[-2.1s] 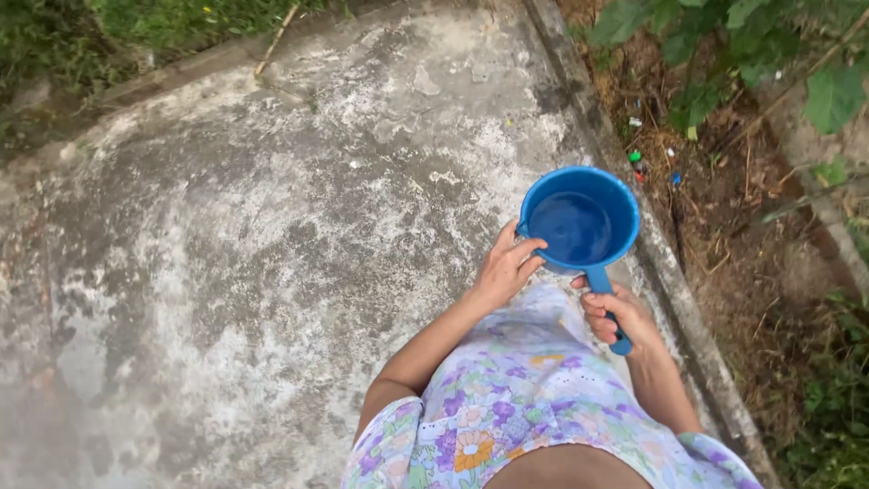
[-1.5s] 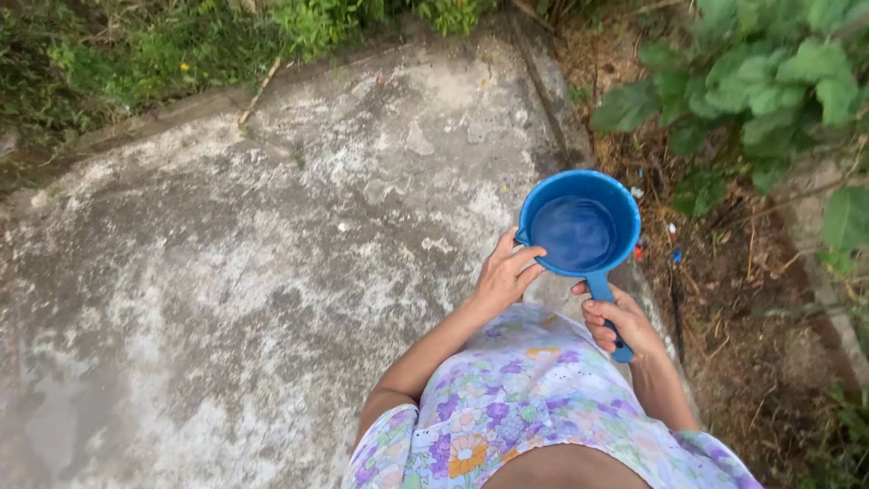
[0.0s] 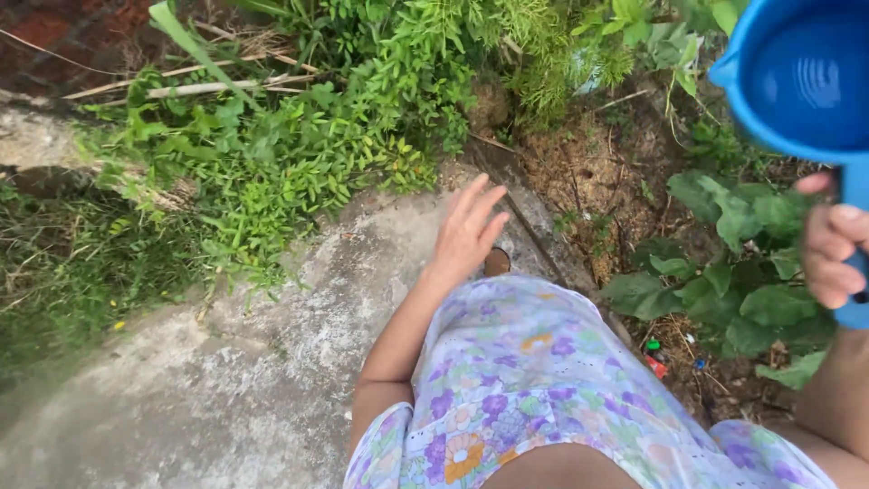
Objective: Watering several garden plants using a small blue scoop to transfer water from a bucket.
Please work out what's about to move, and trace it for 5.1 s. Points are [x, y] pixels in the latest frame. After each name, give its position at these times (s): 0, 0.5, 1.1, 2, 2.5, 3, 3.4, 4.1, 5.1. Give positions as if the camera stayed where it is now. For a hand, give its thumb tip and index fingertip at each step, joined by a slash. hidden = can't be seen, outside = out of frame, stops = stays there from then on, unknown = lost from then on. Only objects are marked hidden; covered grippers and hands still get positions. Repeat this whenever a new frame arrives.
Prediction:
blue plastic water scoop: [809, 79] outside outside outside outside outside outside outside outside
left hand: [504, 214]/[502, 189] [482, 25]/outside outside outside outside outside outside outside outside
right hand: [843, 210]/[813, 184] [805, 30]/[782, 1] outside outside outside outside outside outside outside

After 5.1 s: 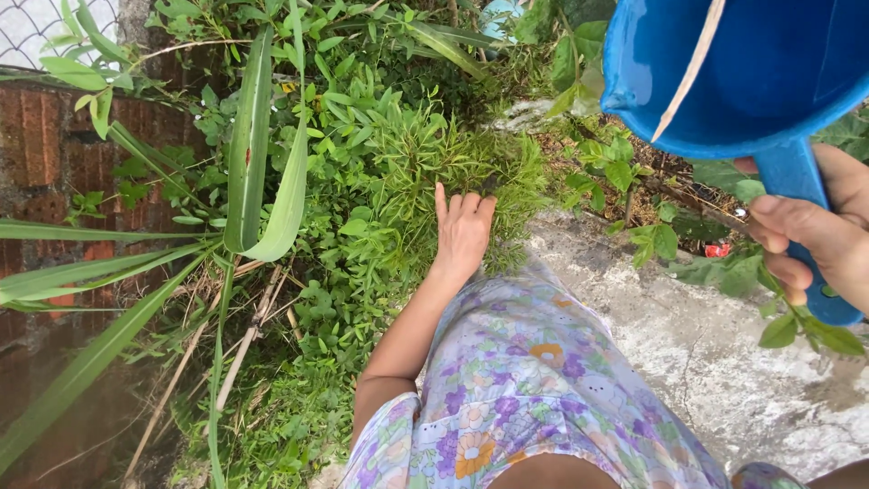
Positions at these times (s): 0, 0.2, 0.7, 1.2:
blue plastic water scoop: [744, 65] [743, 63] [738, 61] [735, 85]

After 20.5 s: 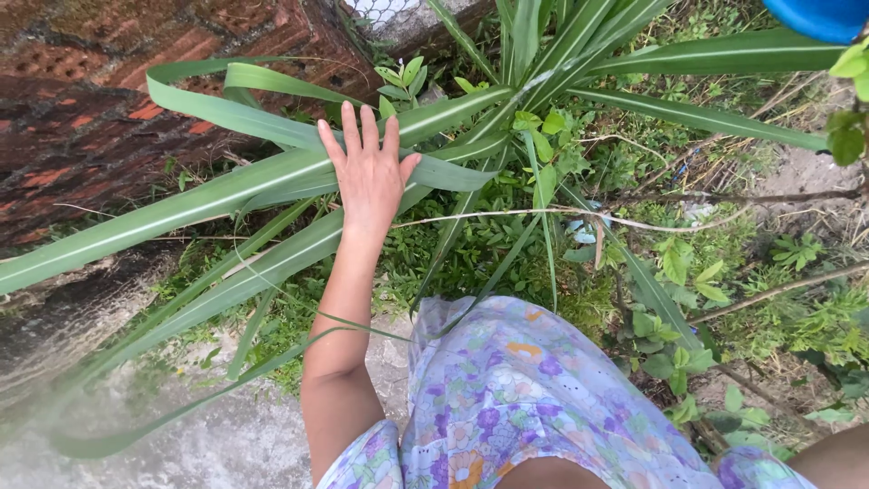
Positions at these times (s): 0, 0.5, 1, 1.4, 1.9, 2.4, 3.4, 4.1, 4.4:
blue plastic water scoop: hidden [779, 45] [746, 54] [738, 58] [709, 59] [689, 76] [644, 87] [667, 72] [664, 75]
left hand: [419, 155]/[388, 116] [414, 154]/[382, 118] [412, 159]/[380, 124] [412, 162]/[380, 127] [409, 165]/[377, 129] [410, 163]/[379, 129] [409, 179]/[379, 157] [406, 181]/[377, 167] [401, 182]/[374, 175]

